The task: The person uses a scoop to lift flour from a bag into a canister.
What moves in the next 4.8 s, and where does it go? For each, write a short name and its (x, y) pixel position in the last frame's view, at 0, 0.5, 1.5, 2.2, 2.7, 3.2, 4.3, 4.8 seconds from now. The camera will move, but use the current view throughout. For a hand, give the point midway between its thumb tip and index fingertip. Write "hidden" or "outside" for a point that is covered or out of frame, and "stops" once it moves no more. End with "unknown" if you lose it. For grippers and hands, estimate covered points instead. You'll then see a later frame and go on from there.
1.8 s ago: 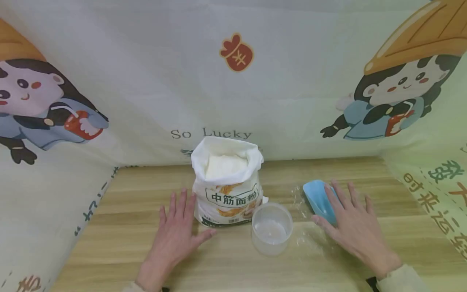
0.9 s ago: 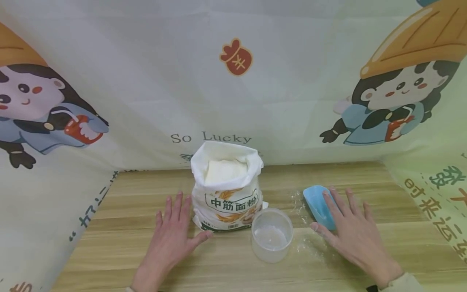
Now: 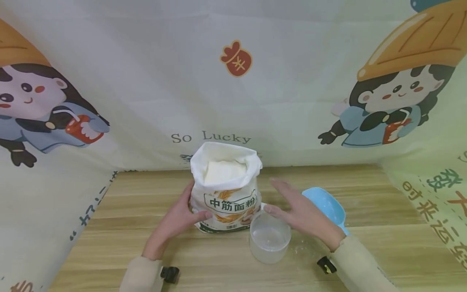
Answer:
blue plastic scoop: (328, 208) (328, 208) (328, 208) (328, 208) (324, 209) (323, 209) (286, 158) (235, 144)
left hand: (202, 191) (207, 195) (207, 201) (211, 198) stops
right hand: (261, 189) (248, 186) (246, 184) (313, 198) (330, 227) (333, 226) (317, 173) (277, 158)

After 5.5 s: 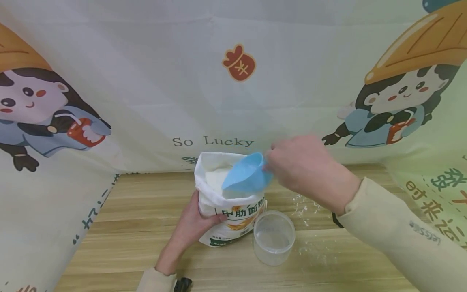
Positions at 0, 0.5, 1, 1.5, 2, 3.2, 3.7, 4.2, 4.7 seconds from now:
blue plastic scoop: (248, 175) (253, 183) (247, 182) (238, 179) (232, 175) (250, 165) (259, 164) (279, 167) (305, 181)
right hand: (263, 170) (271, 175) (259, 179) (251, 180) (245, 178) (265, 170) (275, 170) (296, 175) (321, 188)

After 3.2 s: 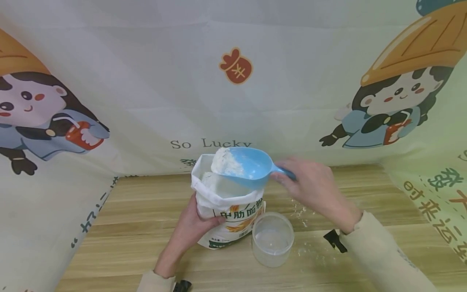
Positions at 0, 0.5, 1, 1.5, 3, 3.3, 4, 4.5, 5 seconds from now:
blue plastic scoop: (248, 166) (257, 166) (277, 169) (302, 182) (305, 226) (303, 224) (296, 223) (291, 221) (291, 219)
right hand: (263, 172) (273, 172) (293, 177) (318, 189) (319, 222) (318, 221) (305, 215) (301, 211) (304, 207)

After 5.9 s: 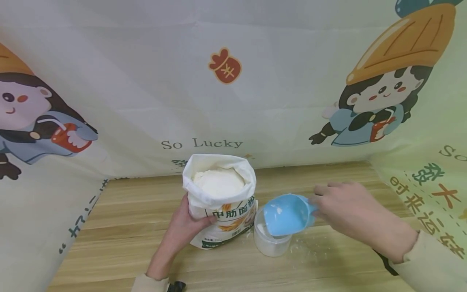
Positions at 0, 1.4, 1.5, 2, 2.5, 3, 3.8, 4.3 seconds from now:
blue plastic scoop: (290, 214) (283, 185) (276, 182) (248, 173) (241, 173) (235, 182) (230, 185) (227, 183)
right hand: (302, 209) (303, 189) (296, 187) (270, 175) (261, 173) (248, 180) (240, 184) (237, 183)

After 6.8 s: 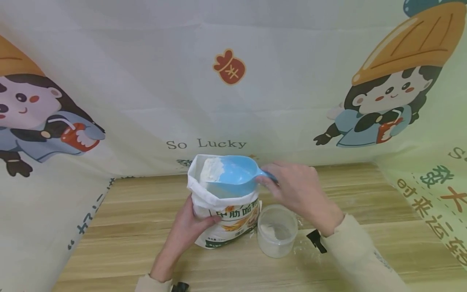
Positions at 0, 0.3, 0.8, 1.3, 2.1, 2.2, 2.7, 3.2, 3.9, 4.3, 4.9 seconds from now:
blue plastic scoop: (235, 174) (240, 172) (250, 167) (268, 167) (301, 186) (303, 187) (312, 205) (311, 215) (307, 217) (304, 216) (298, 214)
right hand: (251, 176) (257, 175) (269, 173) (287, 175) (317, 191) (319, 193) (323, 207) (322, 212) (320, 214) (313, 212) (306, 208)

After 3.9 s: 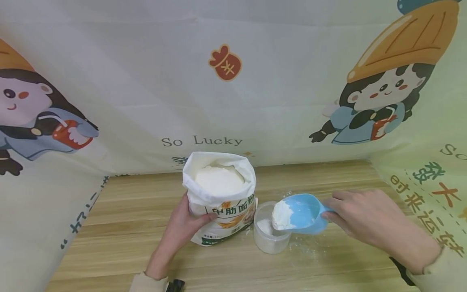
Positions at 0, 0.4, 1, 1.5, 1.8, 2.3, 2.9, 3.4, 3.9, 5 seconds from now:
blue plastic scoop: (303, 213) (300, 213) (294, 211) (291, 209) (290, 209) (293, 206) (298, 194) (290, 185) (267, 177) (236, 181)
right hand: (315, 210) (308, 209) (302, 205) (305, 200) (305, 200) (305, 202) (316, 196) (309, 189) (289, 178) (253, 176)

